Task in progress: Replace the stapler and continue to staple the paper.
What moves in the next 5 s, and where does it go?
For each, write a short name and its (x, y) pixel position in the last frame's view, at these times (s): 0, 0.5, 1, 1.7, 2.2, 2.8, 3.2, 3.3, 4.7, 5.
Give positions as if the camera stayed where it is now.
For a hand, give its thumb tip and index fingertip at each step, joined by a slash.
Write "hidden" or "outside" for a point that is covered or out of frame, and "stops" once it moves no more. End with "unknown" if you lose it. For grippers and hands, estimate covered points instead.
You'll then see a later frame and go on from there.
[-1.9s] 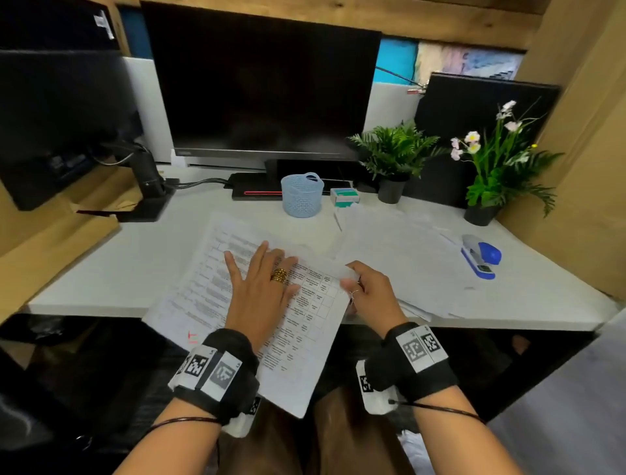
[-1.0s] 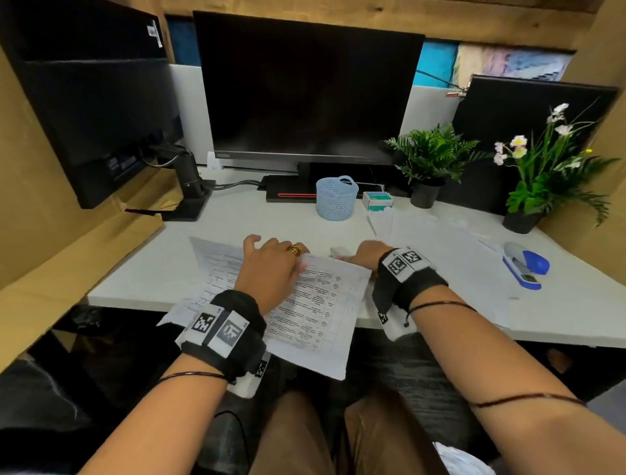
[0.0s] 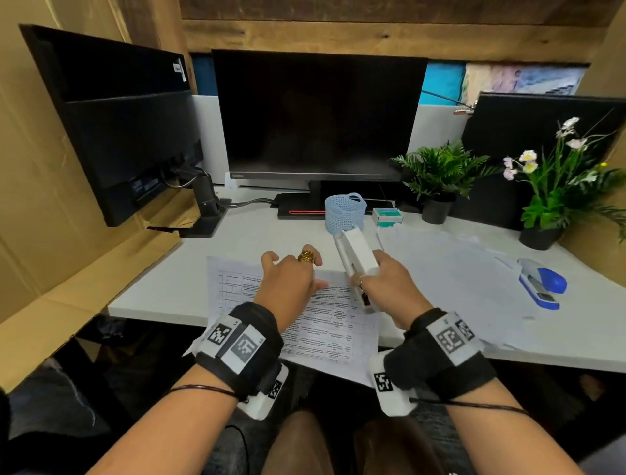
light grey stapler: (358, 262) (391, 267) (387, 255) (375, 271) (375, 282) (356, 284) (345, 284) (344, 285) (349, 284) (349, 284)
printed sheets with red mark: (298, 318) (335, 346) (345, 354) (340, 353) (333, 367) (328, 376) (313, 372) (310, 370) (423, 351) (457, 381)
left hand: (327, 277)/(316, 274) (302, 271)/(297, 274) (335, 279)/(331, 284) (346, 285)/(340, 287) (343, 298)/(338, 303) (321, 297)/(317, 301) (307, 300)/(305, 303) (305, 297)/(303, 301) (355, 297)/(364, 292) (383, 317)/(386, 313)
right hand: (352, 274)/(355, 254) (378, 268)/(389, 259) (378, 241)/(393, 232) (362, 240)/(366, 245) (372, 239)/(364, 246) (339, 243)/(364, 259) (343, 271)/(355, 275) (332, 267)/(352, 260) (485, 366)/(492, 344) (549, 400)/(561, 375)

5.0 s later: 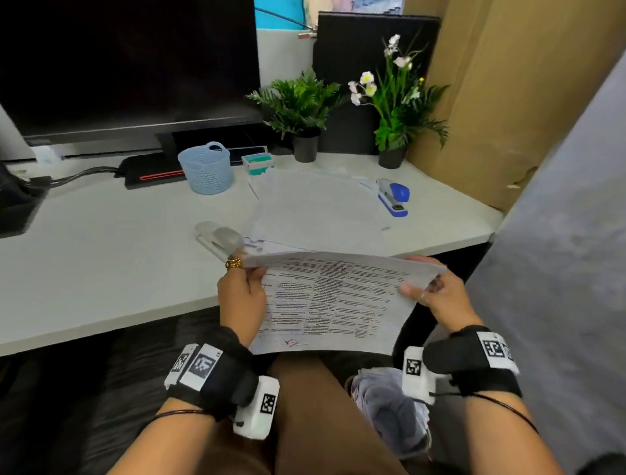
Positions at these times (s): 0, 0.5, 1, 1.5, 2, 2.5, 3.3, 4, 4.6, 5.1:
printed sheets with red mark: (333, 302) (420, 329) (421, 404) (407, 392) (399, 384) (382, 378) hidden hidden hidden hidden
white sheets with folded corner: (318, 211) (318, 211) (318, 211) (318, 211) (318, 211) (318, 211) (316, 217) (334, 195) (247, 293) (187, 315)
left hand: (256, 265)/(260, 261) (354, 272)/(357, 242) (374, 272)/(378, 232) (379, 273)/(378, 229) (378, 274)/(379, 230) (380, 272)/(380, 227) (347, 260)/(343, 264) (332, 246)/(329, 210) (213, 209)/(189, 181) (131, 229)/(126, 230)
right hand: (401, 290)/(406, 268) (466, 315)/(438, 301) (434, 357)/(443, 369) (433, 359)/(434, 351) (420, 352)/(409, 347) (371, 378)/(382, 364) (385, 248)/(372, 246) (388, 227)/(382, 215) (306, 281)/(294, 274) (212, 227)/(235, 223)

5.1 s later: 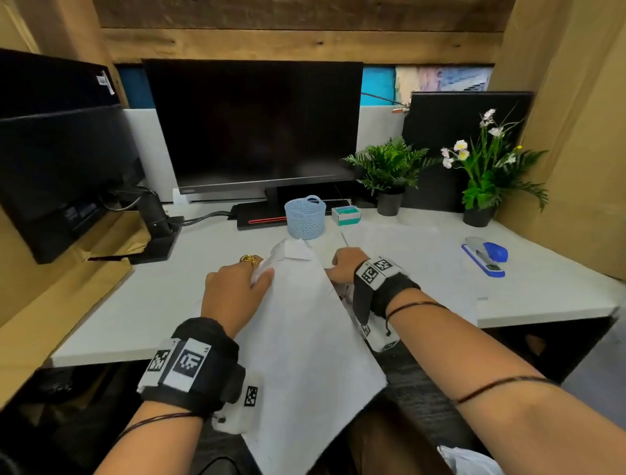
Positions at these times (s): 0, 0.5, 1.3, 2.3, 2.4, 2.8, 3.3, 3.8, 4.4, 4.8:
light grey stapler: hidden (331, 247) (386, 262) (379, 298) (386, 299) (409, 273) (385, 279) (381, 290) (377, 289) (321, 280)
white sheets with folded corner: (298, 348) (289, 346) (315, 365) (345, 360) (349, 369) (350, 363) (346, 353) (343, 361) (337, 364) (315, 392)
left hand: (268, 265)/(259, 266) (264, 278)/(251, 280) (278, 295)/(278, 293) (331, 283)/(330, 281) (331, 280)/(324, 296) (342, 286)/(331, 307) (351, 285)/(346, 277) (361, 297)/(358, 298) (350, 303)/(345, 312) (295, 302)/(295, 306)
right hand: (318, 269)/(334, 267) (328, 255)/(331, 252) (379, 252)/(379, 253) (370, 290)/(374, 286) (378, 289)/(377, 289) (420, 247)/(416, 244) (396, 245)/(377, 257) (384, 258)/(367, 265) (388, 252)/(372, 262) (301, 266)/(322, 263)

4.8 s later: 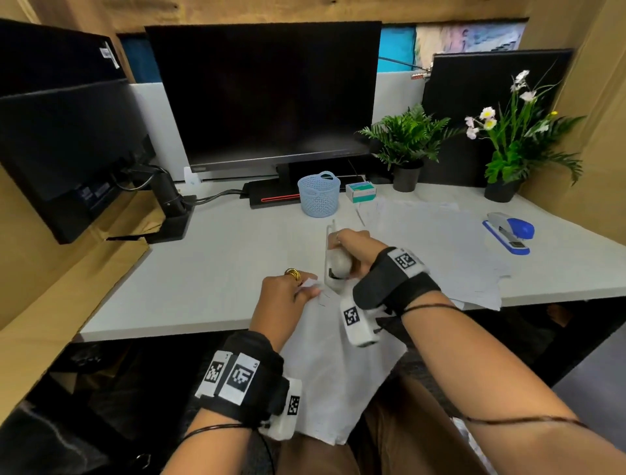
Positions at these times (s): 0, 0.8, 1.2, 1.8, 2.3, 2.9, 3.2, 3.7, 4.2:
light grey stapler: (337, 259) (323, 263) stops
white sheets with folded corner: (333, 367) (341, 320) (360, 319) (375, 322) (436, 331) (497, 359) (515, 373) (527, 433) (497, 427)
left hand: (313, 281)/(312, 285) (321, 286)/(326, 282) (345, 293)/(346, 286) (367, 291)/(363, 286) (388, 285)/(398, 254) (467, 315)/(466, 303) (502, 344)/(515, 340) (547, 321)/(551, 296) (516, 316)/(494, 268)
right hand: (318, 244)/(339, 242) (349, 281)/(341, 272) (381, 272)/(368, 262) (411, 281)/(375, 256) (473, 281)/(455, 270) (540, 346)/(525, 331) (515, 428)/(513, 334) (552, 410)/(537, 384) (516, 413)/(506, 391)

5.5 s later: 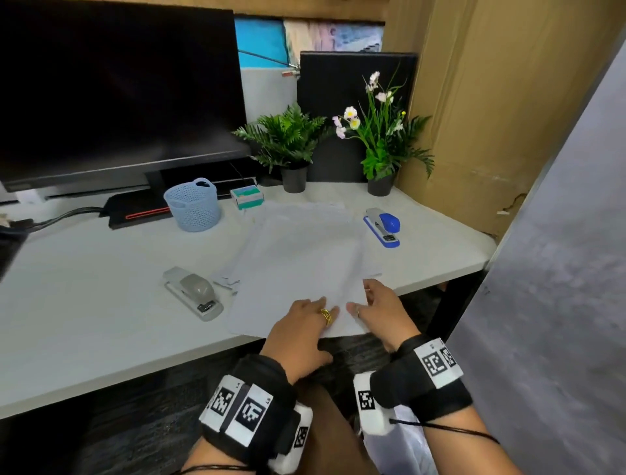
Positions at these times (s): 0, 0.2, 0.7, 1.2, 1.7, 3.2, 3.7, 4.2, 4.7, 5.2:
light grey stapler: (194, 292) (194, 292) (194, 292) (177, 275) (209, 263) (250, 251) (257, 249) (208, 269) (185, 283) (181, 295)
white sheets with printed underside: (298, 269) (307, 243) (217, 391) (180, 384) (163, 383) (179, 342) (179, 362) (184, 395) (145, 445) (132, 444)
left hand: (332, 350)/(338, 299) (326, 309)/(327, 267) (232, 319)/(221, 267) (144, 331)/(137, 316) (107, 326)/(94, 311) (154, 296)/(142, 286) (157, 300)/(144, 295) (183, 307)/(175, 298) (124, 325)/(124, 328) (102, 335)/(105, 334)
right hand: (345, 300)/(347, 289) (366, 281)/(359, 254) (243, 309)/(226, 297) (194, 301)/(207, 289) (199, 281)/(198, 277) (233, 221)/(236, 231) (248, 215)/(259, 225) (181, 239)/(187, 254) (159, 274)/(184, 269) (131, 275)/(156, 269)

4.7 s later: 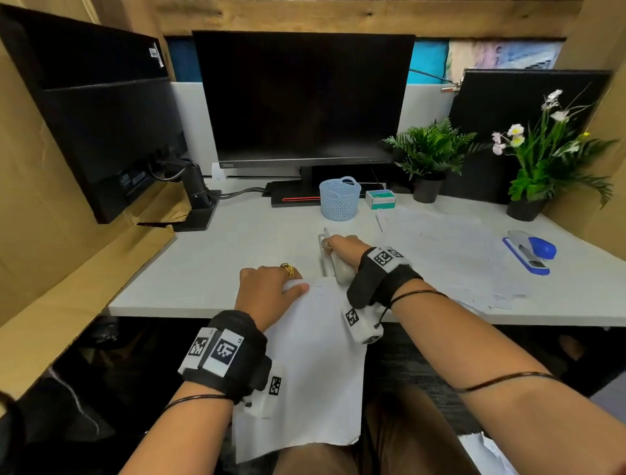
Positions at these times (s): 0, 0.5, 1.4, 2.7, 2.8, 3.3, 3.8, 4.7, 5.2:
white sheets with printed underside: (308, 370) (302, 365) (409, 316) (562, 407) (552, 411) (538, 450) outside hidden hidden
white sheets with staple marks: (445, 255) (445, 255) (445, 255) (445, 255) (445, 255) (445, 255) (445, 255) (445, 266) (454, 274)
left hand: (306, 276)/(300, 279) (293, 278)/(289, 280) (389, 311)/(385, 307) (553, 370)/(549, 377) (536, 361)/(540, 356) (522, 318)/(505, 286) (533, 328)/(507, 286) (467, 347)/(471, 292) (462, 328)/(442, 288)
right hand: (325, 245)/(337, 247) (312, 241)/(323, 241) (447, 319)/(424, 313) (597, 419)/(583, 380) (619, 433)/(586, 385) (585, 439)/(562, 416) (478, 438)/(495, 412) (493, 296)/(495, 316) (510, 312)/(512, 311)

